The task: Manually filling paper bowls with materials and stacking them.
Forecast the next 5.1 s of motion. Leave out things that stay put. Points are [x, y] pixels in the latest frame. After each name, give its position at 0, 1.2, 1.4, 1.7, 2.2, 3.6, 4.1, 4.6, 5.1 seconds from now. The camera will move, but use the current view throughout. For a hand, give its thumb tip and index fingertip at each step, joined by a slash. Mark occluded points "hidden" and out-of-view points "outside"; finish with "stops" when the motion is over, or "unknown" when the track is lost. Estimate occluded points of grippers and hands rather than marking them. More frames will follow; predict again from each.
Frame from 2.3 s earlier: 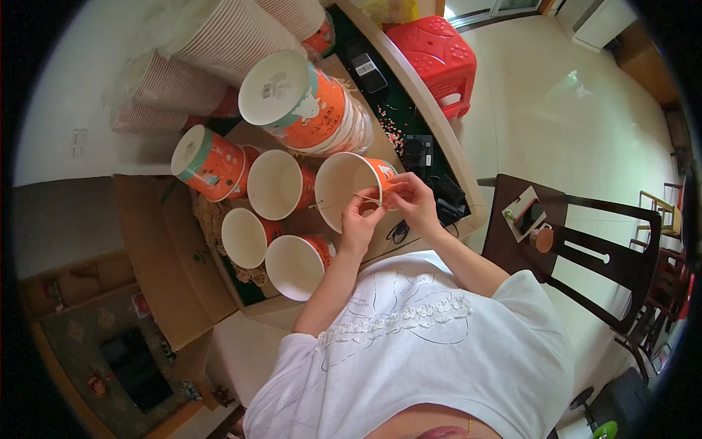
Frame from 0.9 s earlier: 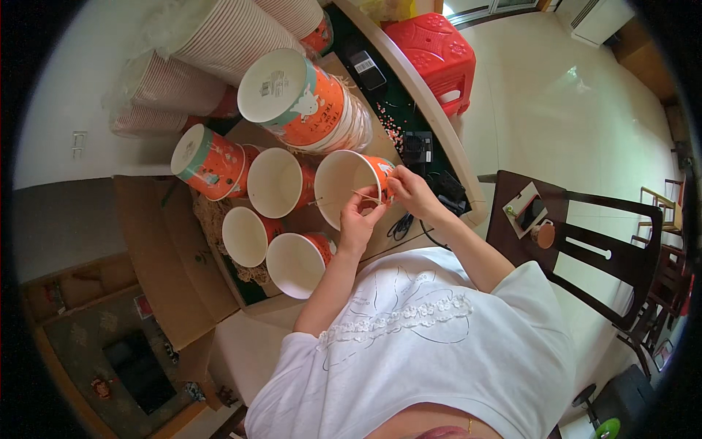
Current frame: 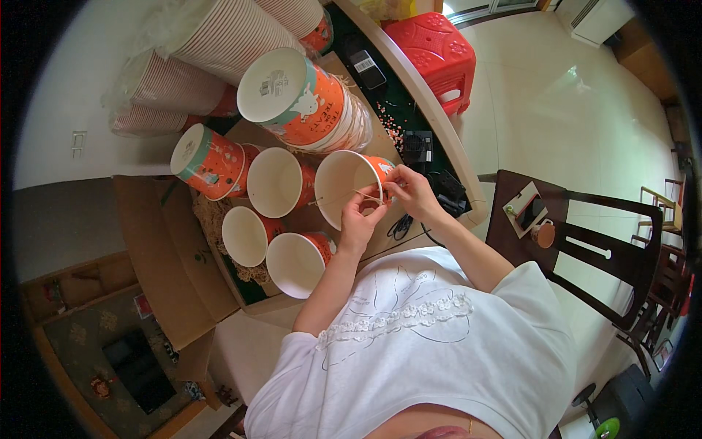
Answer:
orange paper bucket with white interior: [351, 187] [345, 199] [342, 201] [346, 201] [346, 200] [346, 199] [346, 199] [346, 198] [342, 194]
beige twine handle: [371, 198] [381, 200] [389, 194] [391, 200] [389, 198] [389, 202] [389, 203] [386, 199] [370, 210]
left hand: [385, 207]/[381, 188] [370, 201]/[365, 192] [385, 204]/[384, 192] [398, 203]/[393, 196] [385, 198]/[388, 196] [387, 205]/[384, 203] [384, 200]/[382, 203] [386, 212]/[382, 194] [372, 212]/[371, 194]
right hand: [386, 185]/[387, 183] [400, 195]/[402, 191] [398, 200]/[402, 190] [395, 211]/[392, 183] [396, 198]/[399, 199] [396, 201]/[397, 202] [393, 204]/[394, 203] [398, 194]/[400, 191] [381, 195]/[381, 189]

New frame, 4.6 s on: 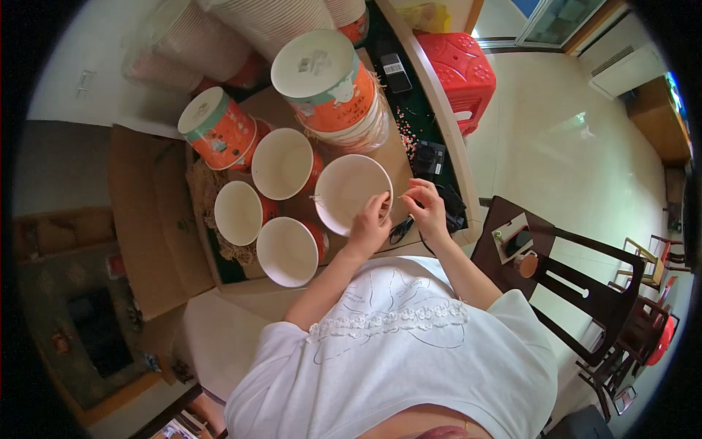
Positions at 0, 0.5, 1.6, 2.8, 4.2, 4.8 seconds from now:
beige twine handle: [391, 202] [374, 209] [382, 193] [389, 185] [387, 192] [390, 196]
left hand: [389, 214]/[388, 196] [376, 211]/[378, 194] [385, 196]/[377, 193] [385, 184]/[389, 188] [384, 196]/[387, 193] [380, 195]/[382, 195]
right hand: [403, 199]/[405, 196] [388, 196]/[389, 191] [392, 197]/[390, 192] [394, 191]/[388, 185] [392, 195]/[390, 192] [391, 200]/[390, 193]

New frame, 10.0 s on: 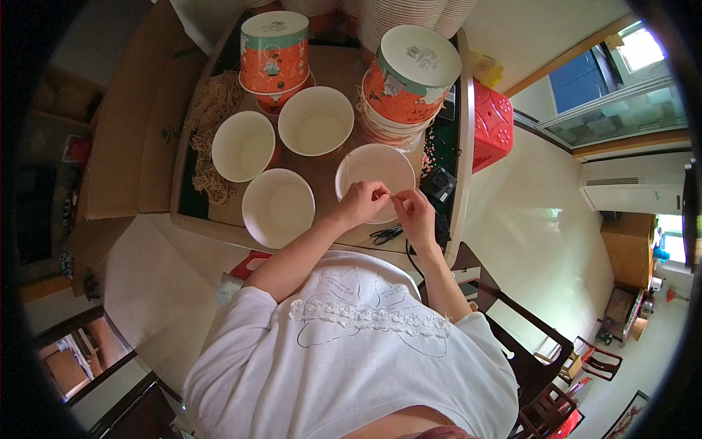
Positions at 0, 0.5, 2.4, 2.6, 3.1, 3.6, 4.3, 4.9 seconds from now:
beige twine handle: [392, 196] [392, 195] [392, 201] [391, 199] [397, 201] [400, 213] [397, 200] [396, 197]
left hand: [388, 196]/[387, 195] [389, 196]/[387, 195] [386, 200]/[384, 198] [387, 200]/[385, 196] [387, 203]/[386, 200] [385, 212]/[383, 210] [388, 188]/[388, 193] [394, 195]/[386, 201]
right hand: [396, 201]/[399, 198] [398, 201]/[400, 199] [400, 202]/[402, 197] [400, 205]/[401, 198] [410, 194]/[410, 194] [414, 193]/[415, 191] [397, 213]/[397, 206] [402, 203]/[404, 201]

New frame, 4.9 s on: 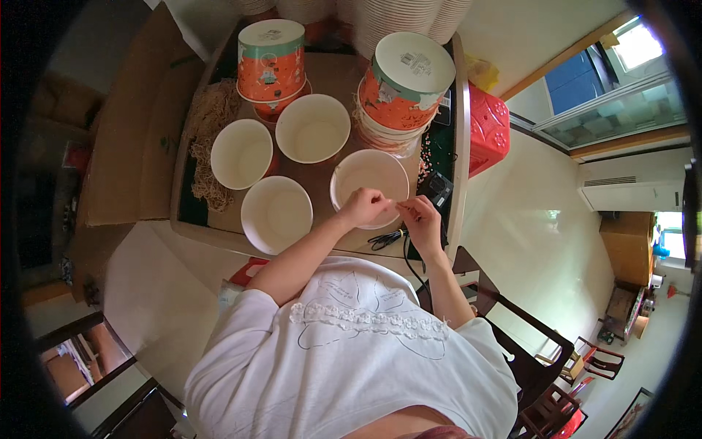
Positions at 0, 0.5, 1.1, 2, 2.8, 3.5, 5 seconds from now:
left hand: [392, 201]/[384, 207] [391, 197]/[386, 195] [391, 201]/[394, 205] [395, 197]/[395, 185] [395, 200]/[394, 186] [388, 195]/[388, 183] [391, 202]/[389, 205]
right hand: [400, 209]/[401, 207] [402, 203]/[405, 201] [398, 205]/[399, 203] [405, 204]/[405, 200] [404, 194]/[406, 196] [396, 212]/[404, 204] [388, 213]/[395, 208]

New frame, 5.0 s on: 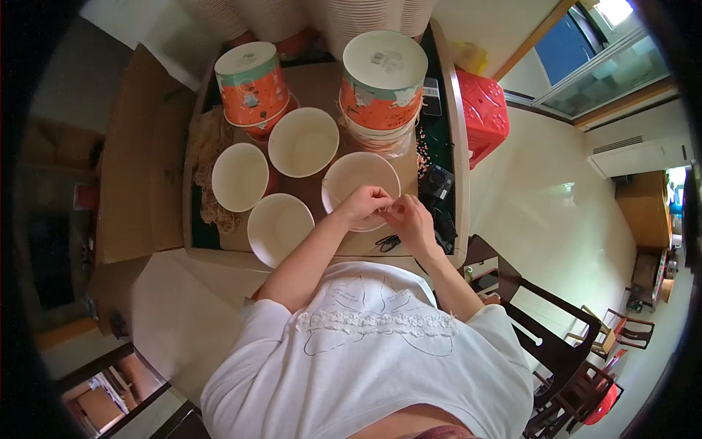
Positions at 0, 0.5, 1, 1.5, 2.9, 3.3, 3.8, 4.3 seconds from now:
orange paper bucket with white interior: [361, 189] [357, 202] [355, 199] [354, 202] [356, 201] [355, 199] [368, 200] [363, 198]
beige twine handle: [383, 210] [393, 208] [386, 206] [384, 198] [389, 192] [390, 193] [402, 210] [391, 204]
left hand: [391, 202]/[390, 206] [382, 192]/[386, 198] [384, 192]/[384, 205] [384, 203]/[384, 207] [383, 197]/[387, 197] [384, 186]/[385, 189] [398, 211]/[399, 209] [387, 206]/[388, 206]
right hand: [389, 213]/[395, 207] [393, 224]/[395, 227] [397, 215]/[396, 210] [389, 211]/[388, 207] [394, 207]/[391, 203] [398, 203]/[400, 201] [405, 217]/[406, 214] [401, 197]/[403, 196]

